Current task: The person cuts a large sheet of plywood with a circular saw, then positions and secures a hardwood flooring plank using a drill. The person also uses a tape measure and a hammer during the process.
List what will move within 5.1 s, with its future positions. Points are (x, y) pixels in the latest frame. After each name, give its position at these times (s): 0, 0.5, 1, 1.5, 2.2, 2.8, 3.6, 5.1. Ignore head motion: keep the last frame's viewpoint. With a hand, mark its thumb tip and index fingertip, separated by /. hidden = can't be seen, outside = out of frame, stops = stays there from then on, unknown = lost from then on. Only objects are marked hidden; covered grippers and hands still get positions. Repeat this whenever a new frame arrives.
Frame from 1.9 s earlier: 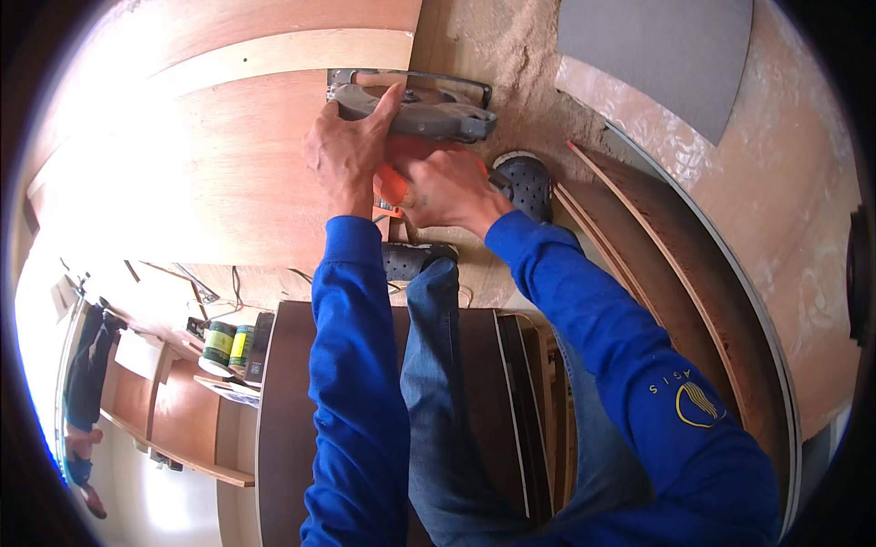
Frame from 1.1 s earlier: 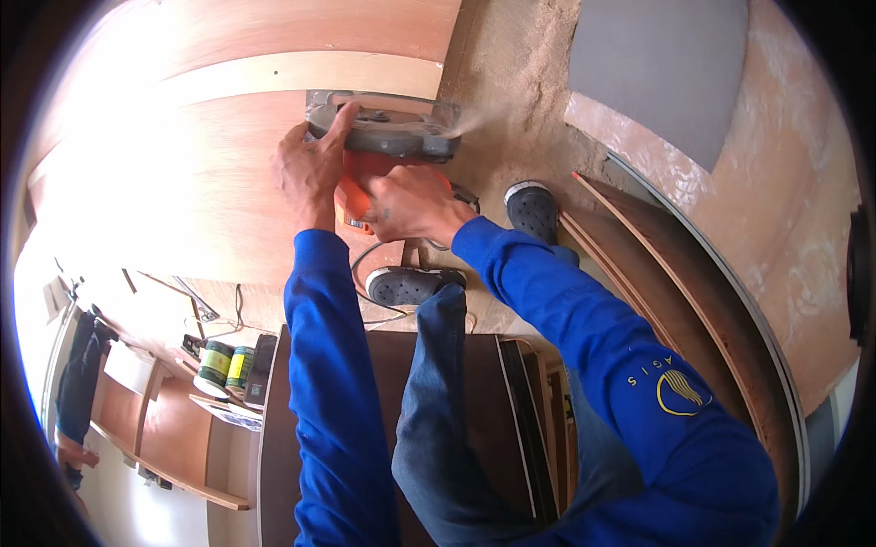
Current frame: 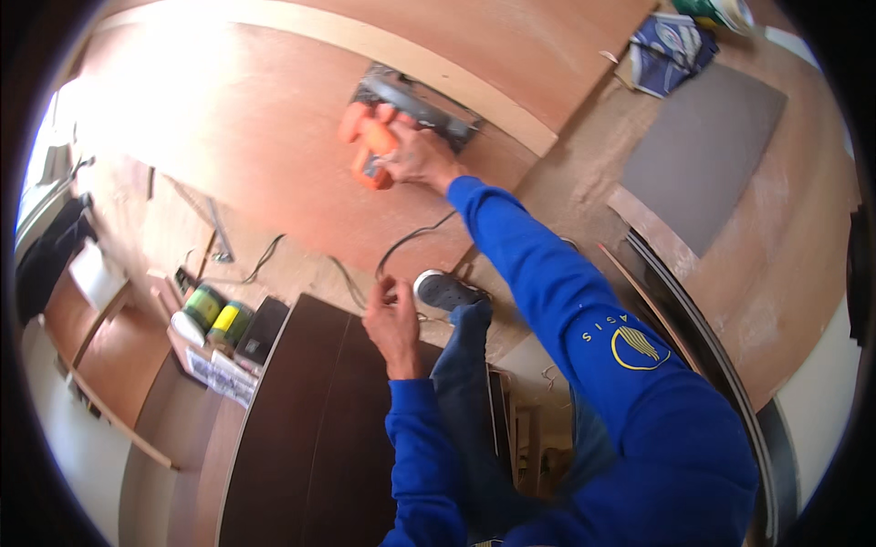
orange circular saw: (394, 129) (398, 129) (399, 126) (379, 114) (304, 80) (234, 54) (240, 59) (147, 46)
left hand: (402, 277)/(392, 275) (388, 248)/(363, 236) (410, 186)/(369, 152) (394, 166)/(351, 138) (313, 125)/(285, 110) (244, 108)/(229, 92) (255, 103)/(229, 91) (126, 311)/(122, 295)
right hand: (383, 157)/(394, 135) (388, 156)/(401, 144) (402, 165)/(404, 149) (375, 152)/(382, 137) (286, 117)/(299, 103) (213, 84)/(223, 78) (228, 85)/(227, 70) (135, 70)/(143, 58)

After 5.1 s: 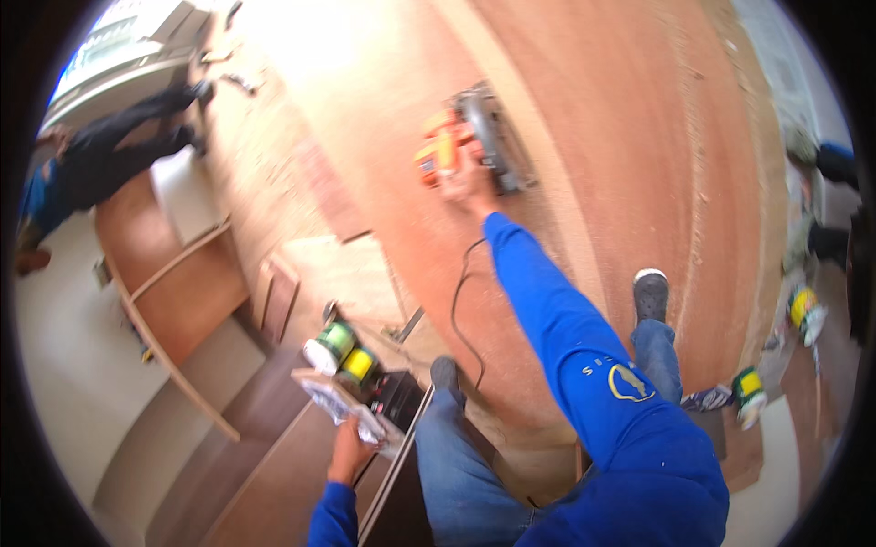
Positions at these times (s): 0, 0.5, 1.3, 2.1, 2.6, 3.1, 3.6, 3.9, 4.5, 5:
orange circular saw: (468, 144) (477, 152) (462, 123) outside outside outside outside outside outside outside
left hand: (381, 443)/(360, 414) (275, 355)/(259, 333) (435, 167)/(430, 129) (342, 11)/outside (272, 184)/(268, 157) (314, 32)/(303, 10) (343, 17)/outside (334, 1)/outside outside outside
right hand: (440, 170)/(452, 152) (471, 180)/(479, 166) (441, 161)/(443, 142) outside outside (346, 2)/outside outside outside outside outside

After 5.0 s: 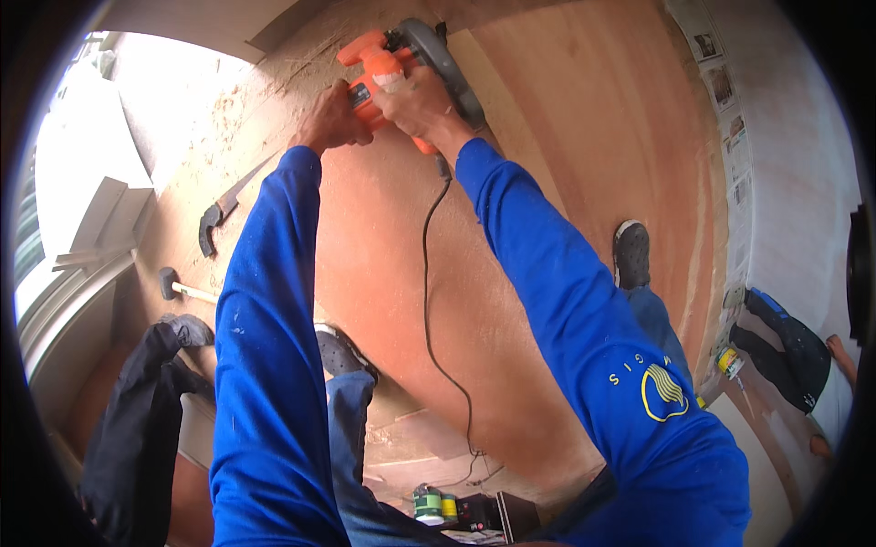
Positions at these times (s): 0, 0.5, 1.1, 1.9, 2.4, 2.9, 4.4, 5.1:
orange circular saw: (400, 74) (369, 42) (477, 296) (449, 307) (349, 412) (490, 512) (382, 533) (404, 499)
left hand: (364, 134)/(349, 103) (340, 93)/(331, 69) (369, 435)/(326, 392) outside outside (201, 531)/(192, 521) outside outside
right hand: (375, 89)/(376, 78) (339, 55)/(345, 41) (460, 339)/(468, 312) (388, 448)/(393, 435) (329, 542)/(321, 515) (472, 538)/(485, 528) (376, 520)/(377, 516) (391, 481)/(389, 480)

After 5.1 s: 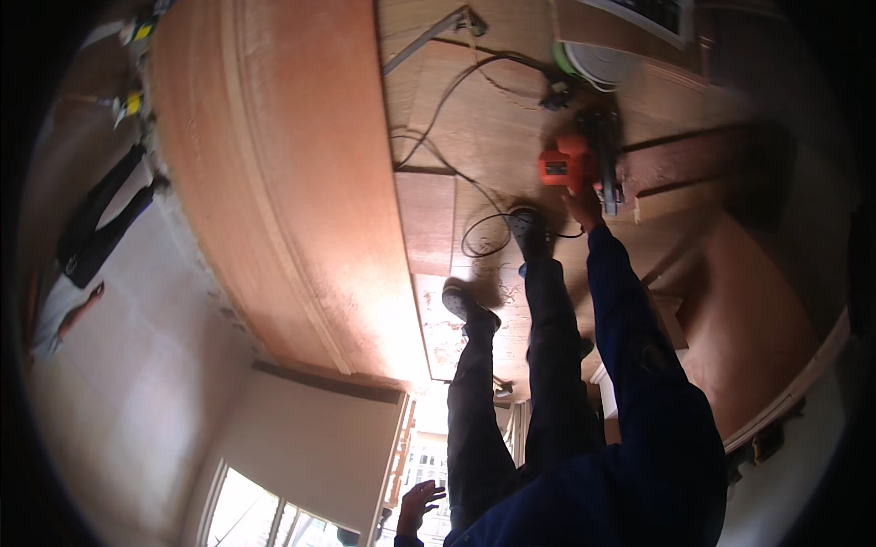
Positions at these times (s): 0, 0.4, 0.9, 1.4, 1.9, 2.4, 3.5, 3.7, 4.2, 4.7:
orange circular saw: (580, 159) (581, 168) (572, 175) stops
long cut plywood panel: (335, 191) (335, 191) (335, 191) (335, 191) (335, 191) (335, 191) (335, 191) (335, 191) (335, 191) (364, 124)
left hand: (430, 486)/(434, 483) (442, 479)/(448, 472) (372, 408)/(396, 413) unknown
right hand: (563, 192)/(576, 177) (570, 230)/(580, 225) (601, 317)/(611, 308) (556, 293)/(574, 290) (569, 361)/(573, 348) (564, 297)/(560, 304) (364, 8)/(379, 18) (377, 30)/(386, 38) (386, 79)/(409, 80) (296, 90)/(314, 92)

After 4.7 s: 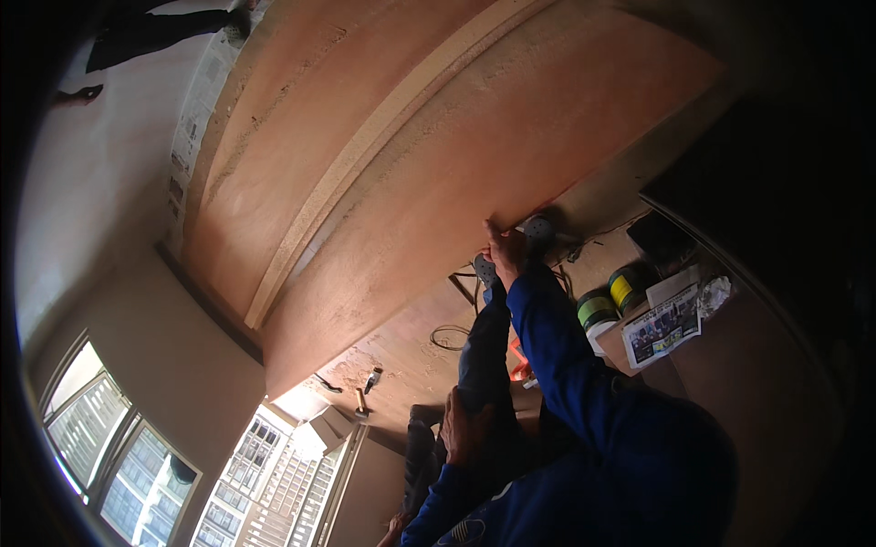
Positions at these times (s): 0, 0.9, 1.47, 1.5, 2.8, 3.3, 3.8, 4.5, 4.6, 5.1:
long cut plywood panel: (445, 198) (405, 212) (433, 200) (426, 206) (611, 50) outside hidden hidden hidden hidden
left hand: (491, 410)/(452, 388) (313, 294)/(328, 293) (329, 307)/(336, 305) (328, 312)/(330, 306) (454, 113)/(462, 131) outside/(608, 10) outside unknown
right hand: (484, 219)/(487, 227) (448, 172)/(449, 190) (449, 178)/(459, 201) (442, 182)/(455, 202) (734, 10)/(717, 29) unknown

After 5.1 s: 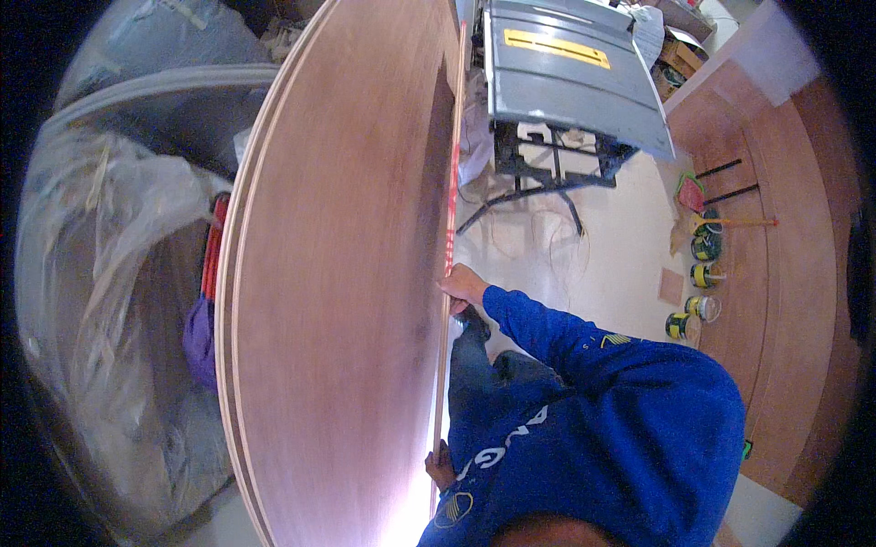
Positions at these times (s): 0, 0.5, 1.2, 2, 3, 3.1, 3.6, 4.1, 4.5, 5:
long cut plywood panel: (445, 321) (451, 263) (445, 264) (426, 405) (426, 405) (426, 405) (426, 405) (426, 405) hidden hidden
left hand: (445, 441)/(443, 453) (434, 349)/(438, 343) (417, 313)/(425, 306) (484, 343)/(485, 342) (578, 427)/(575, 422) (565, 438)/(561, 432) outside outside unknown
right hand: (437, 283)/(446, 291) (448, 195)/(455, 201) (440, 199)/(443, 202) (530, 217)/(531, 212) (444, 330)/(446, 324) (432, 339)/(435, 334) (411, 420)/(410, 414) (396, 524)/(398, 517) (384, 539)/(387, 534) outside

